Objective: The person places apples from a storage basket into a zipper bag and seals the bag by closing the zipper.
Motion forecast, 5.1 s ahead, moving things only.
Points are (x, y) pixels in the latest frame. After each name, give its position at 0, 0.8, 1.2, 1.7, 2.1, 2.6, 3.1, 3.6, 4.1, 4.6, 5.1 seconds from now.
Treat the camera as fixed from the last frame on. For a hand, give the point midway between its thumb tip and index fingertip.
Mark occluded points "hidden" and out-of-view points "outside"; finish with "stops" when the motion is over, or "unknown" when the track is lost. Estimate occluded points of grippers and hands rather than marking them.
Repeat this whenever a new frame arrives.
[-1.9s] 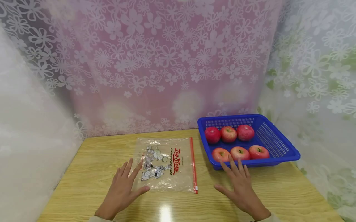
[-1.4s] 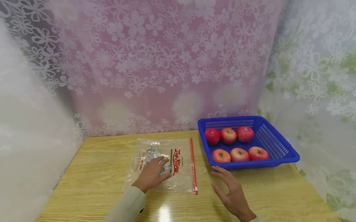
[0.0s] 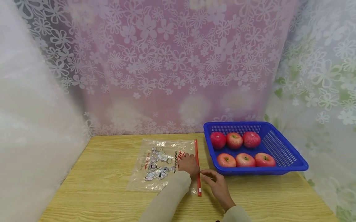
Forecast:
clear zipper bag with red zip: (166, 166) (163, 166) (159, 166) (157, 167) (161, 168) (158, 167) (159, 167) (158, 167) (157, 167) stops
left hand: (198, 162) (187, 158) (182, 157) (180, 157) (169, 149) (161, 144) (162, 146) (165, 149) stops
right hand: (205, 172) (202, 164) (195, 160) (190, 162) (193, 160) (193, 160) (192, 159) (190, 157) (188, 157) (189, 154) (191, 152)

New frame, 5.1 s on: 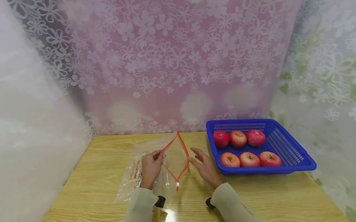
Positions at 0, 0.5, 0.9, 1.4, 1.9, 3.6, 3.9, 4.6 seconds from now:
right hand: (193, 152) (208, 149) (230, 143) (252, 139) (268, 139) (275, 147) unknown

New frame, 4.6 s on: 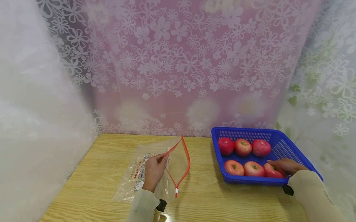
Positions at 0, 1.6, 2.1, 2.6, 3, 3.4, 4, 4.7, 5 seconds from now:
red apple: (274, 171) hidden hidden hidden (273, 161) (264, 159) (245, 159) (225, 161) (217, 162)

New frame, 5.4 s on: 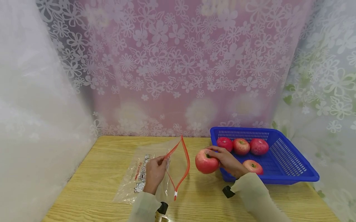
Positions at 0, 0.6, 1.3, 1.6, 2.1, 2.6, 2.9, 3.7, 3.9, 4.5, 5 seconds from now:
red apple: (207, 161) (194, 163) (186, 167) (185, 166) (185, 167) (171, 174) stops
right hand: (208, 150) (195, 151) (186, 155) (184, 156) (181, 158) (182, 156) (195, 149) (216, 144) (219, 144) (228, 146) (231, 147)

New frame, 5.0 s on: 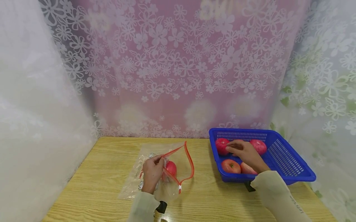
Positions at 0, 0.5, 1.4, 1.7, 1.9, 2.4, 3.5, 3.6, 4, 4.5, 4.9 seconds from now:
right hand: (229, 147) (232, 146) (235, 149) (237, 150) (238, 150) (242, 151) (245, 156) (245, 157) (246, 161) (246, 163) (246, 164)

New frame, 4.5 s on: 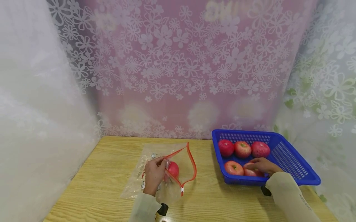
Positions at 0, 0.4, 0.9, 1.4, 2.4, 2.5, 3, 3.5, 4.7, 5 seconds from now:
right hand: (250, 165) (249, 166) (249, 166) (249, 164) (251, 164) (251, 163) (252, 164) (252, 163) (254, 157) (254, 155)

